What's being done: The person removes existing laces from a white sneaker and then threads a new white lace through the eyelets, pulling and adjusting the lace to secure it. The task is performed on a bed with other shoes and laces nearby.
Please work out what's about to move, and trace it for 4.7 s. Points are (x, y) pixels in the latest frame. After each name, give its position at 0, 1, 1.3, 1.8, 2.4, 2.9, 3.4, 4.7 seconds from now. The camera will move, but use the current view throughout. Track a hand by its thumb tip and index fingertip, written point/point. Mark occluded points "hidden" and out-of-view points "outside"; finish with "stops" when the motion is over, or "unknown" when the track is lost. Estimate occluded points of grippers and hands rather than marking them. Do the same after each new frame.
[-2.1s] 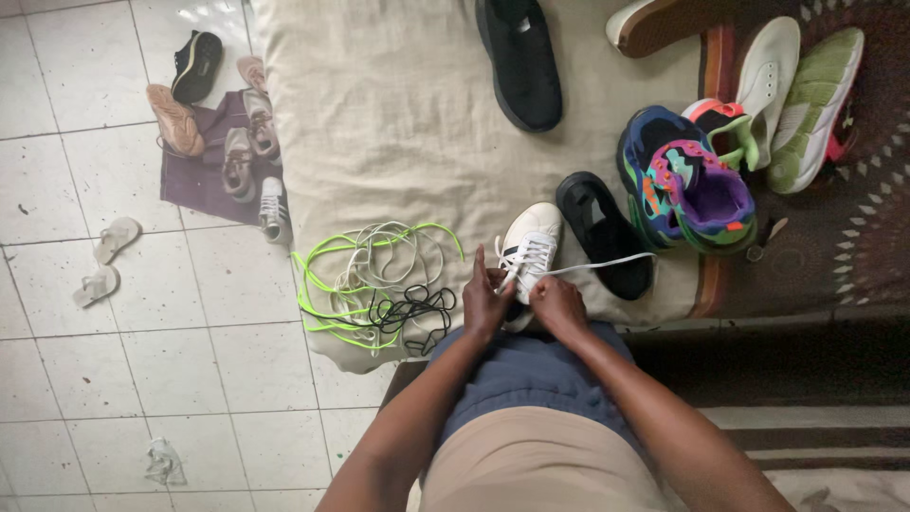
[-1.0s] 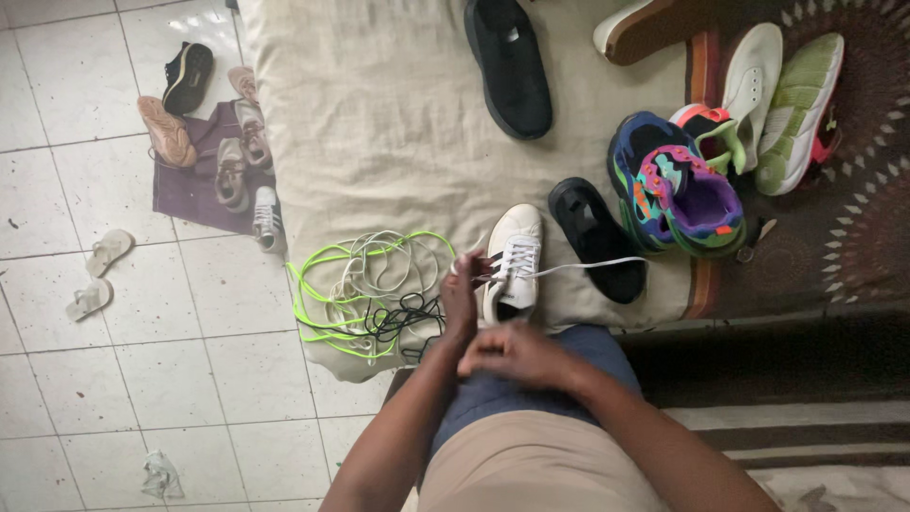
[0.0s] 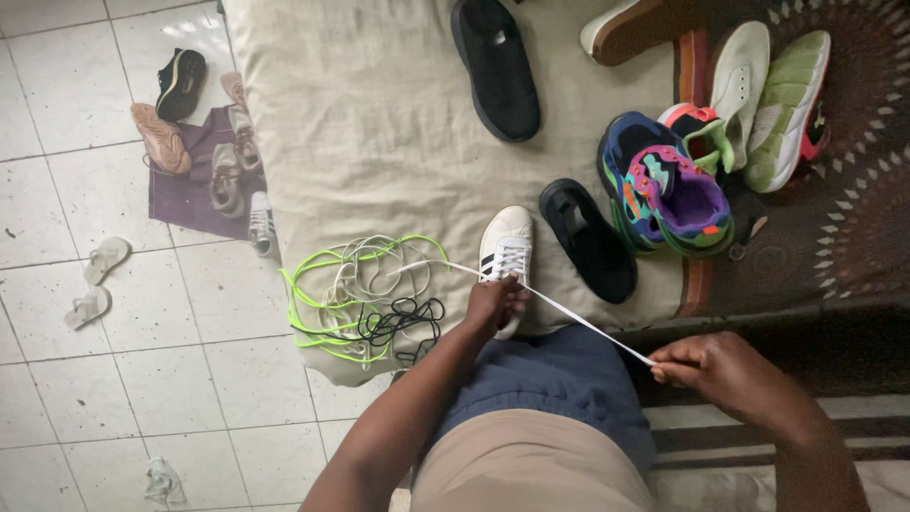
white shoelace: (520, 282) (520, 265) (519, 265) (519, 263) stops
left hand: (515, 276)/(521, 287) (523, 283)/(519, 279) (523, 282)/(519, 278) (523, 284)/(519, 277) (526, 283)/(519, 277) (530, 275)/(530, 274) (516, 278)/(516, 276) (507, 294)/(502, 293)
right hand: (652, 367)/(651, 364) (550, 275)/(554, 266) (552, 270)/(558, 262) (544, 271)/(551, 261) (544, 271)/(549, 262) (536, 272)/(538, 270) (532, 272)/(533, 278) (522, 292)/(535, 265)

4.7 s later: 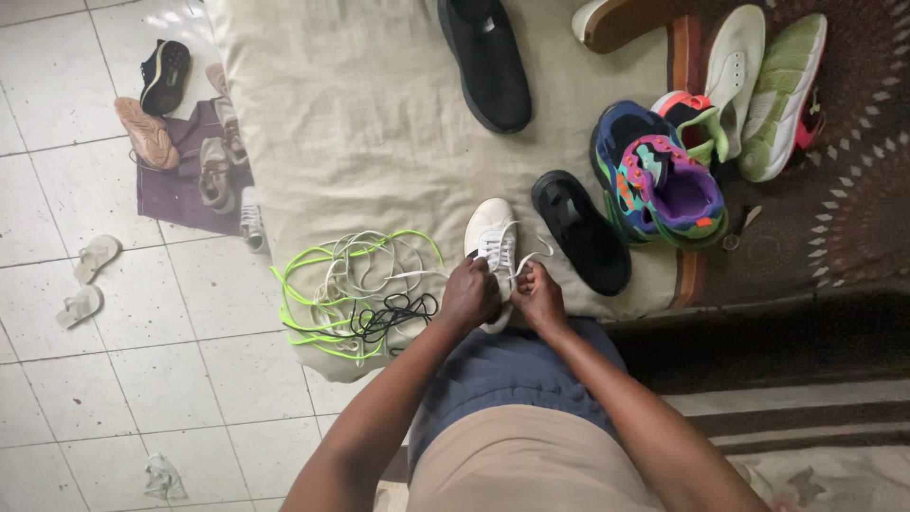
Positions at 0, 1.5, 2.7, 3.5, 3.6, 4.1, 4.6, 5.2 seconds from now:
white sneaker with black stripes: (492, 260) (490, 252) (501, 266) (503, 274) (501, 279) (503, 272) (503, 272) (511, 272)
white shoelace: (506, 256) (480, 271) (500, 264) (499, 283) (510, 282) (502, 282) (514, 280) (511, 273)
left hand: (497, 294)/(491, 292) (512, 364)/(514, 347) (481, 297)/(463, 279) (507, 253)/(513, 241) (522, 255)/(527, 243) (389, 243)/(367, 217) (475, 290)/(476, 286) (457, 298)/(452, 287)
right hand: (514, 291)/(527, 264) (509, 287)/(532, 277) (510, 306)/(519, 314) (469, 287)/(467, 266) (473, 268)/(475, 244) (491, 354)/(490, 345) (609, 313)/(618, 297) (514, 289)/(520, 283)

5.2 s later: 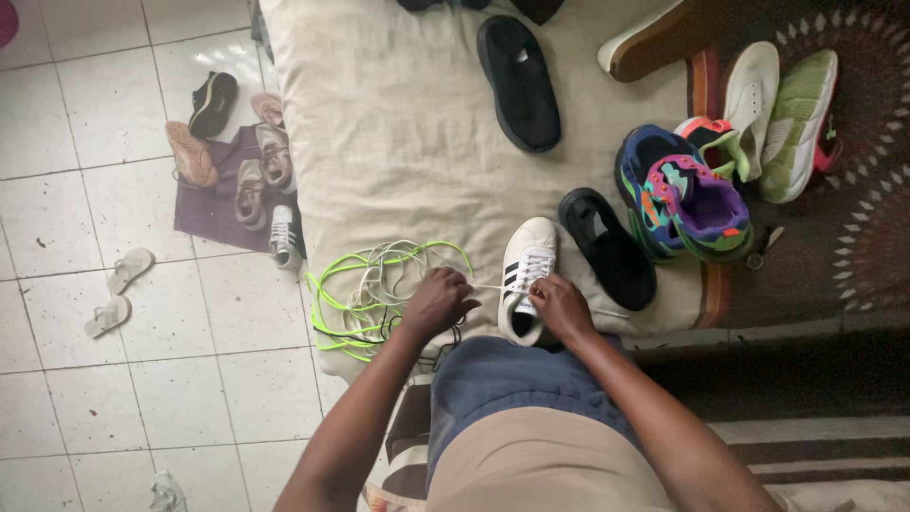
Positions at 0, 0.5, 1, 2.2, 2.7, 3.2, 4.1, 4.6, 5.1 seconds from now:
white shoelace: (528, 280) (529, 280) (515, 276) (525, 271) (529, 265) (535, 285) (521, 301) (521, 286) (537, 297)
left hand: (476, 304)/(471, 294) (480, 308)/(479, 307) (403, 268)/(401, 264) (508, 286)/(504, 276) (514, 301)/(514, 277) (515, 307)/(503, 288) (505, 306)/(495, 287) (493, 311)/(480, 302) (540, 310)/(533, 304)
right hand: (529, 299)/(535, 294) (533, 304)/(536, 300) (525, 304)/(524, 296) (528, 312)/(528, 294) (524, 296)/(527, 291) (556, 335)/(560, 335) (494, 406)/(492, 392) (558, 333)/(558, 323) (609, 365)/(595, 364)

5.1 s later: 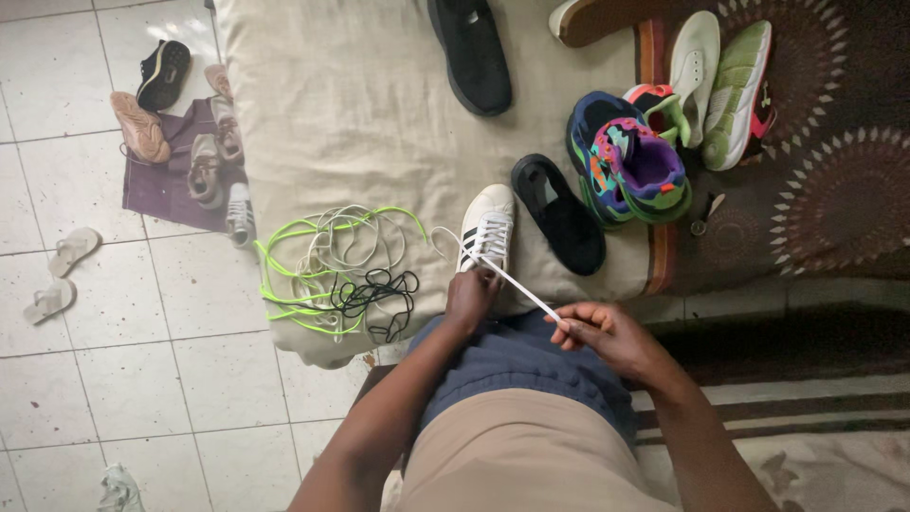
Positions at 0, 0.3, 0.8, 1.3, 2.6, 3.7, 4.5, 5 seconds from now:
right hand: (563, 321)/(550, 323) (562, 321)/(552, 321) (551, 320)/(549, 315) (570, 285)/(573, 270) (535, 235)/(535, 234) (509, 268)/(513, 270) (510, 269)/(522, 263) (512, 270)/(527, 266)

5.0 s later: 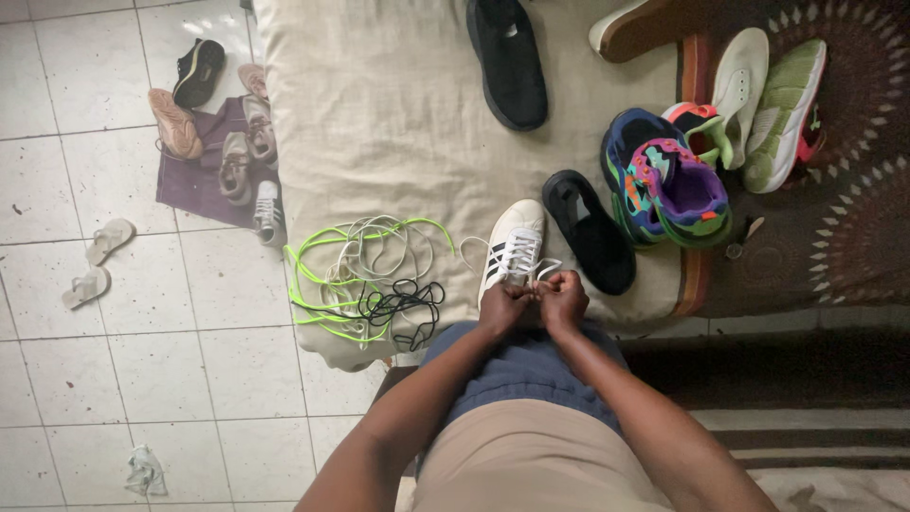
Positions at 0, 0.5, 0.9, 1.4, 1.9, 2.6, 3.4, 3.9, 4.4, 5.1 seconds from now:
left hand: (531, 296)/(530, 291) (522, 293)/(523, 285) (521, 293)/(523, 279) (531, 296)/(533, 291) (526, 299)/(533, 289) (528, 303)/(537, 292) (522, 279)/(522, 276) (522, 284)/(518, 284) (479, 366)/(482, 360) (509, 275)/(515, 282)
right hand: (539, 281)/(554, 279) (546, 278)/(560, 276) (543, 275)/(559, 278) (543, 279)/(555, 281) (543, 276)/(556, 276) (542, 276)/(552, 275) (533, 284)/(552, 262) (536, 288)/(555, 263) (529, 288)/(553, 259) (549, 270)/(567, 260)

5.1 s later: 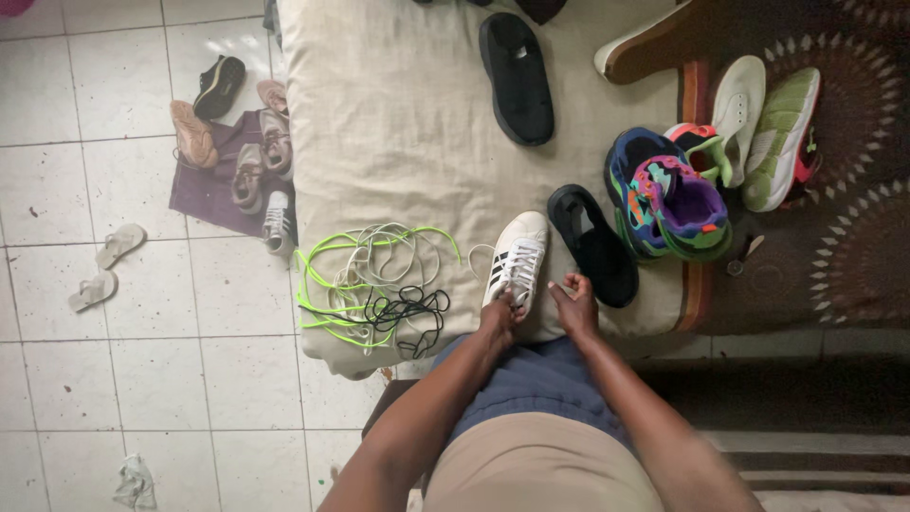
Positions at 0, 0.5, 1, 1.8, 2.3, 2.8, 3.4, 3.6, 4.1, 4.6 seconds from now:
white sneaker with black stripes: (516, 267) (570, 293) (635, 319) (686, 341) (600, 302) (564, 294) (520, 335) (518, 346) (523, 366) (537, 380)
white shoelace: (520, 266) (552, 305) (590, 328) (636, 342) (583, 299) (570, 315) (523, 312) (530, 329) (526, 343) (529, 342)
left hand: (511, 293)/(516, 299) (518, 333)/(524, 340) (549, 377)/(551, 378) (593, 393)/(605, 372) (552, 346)/(561, 337) (548, 385)/(551, 371) (532, 360)/(525, 353) (529, 360)/(519, 354) (521, 363)/(506, 357) (535, 373)/(519, 370)
right hand: (550, 288)/(568, 279) (598, 317)/(562, 260) (657, 339)/(613, 266) (699, 368)/(644, 272) (625, 336)/(631, 272) (575, 313)/(572, 281) (570, 368)/(582, 355) (572, 388)/(583, 372) (587, 405)/(602, 403) (594, 389)/(583, 373)

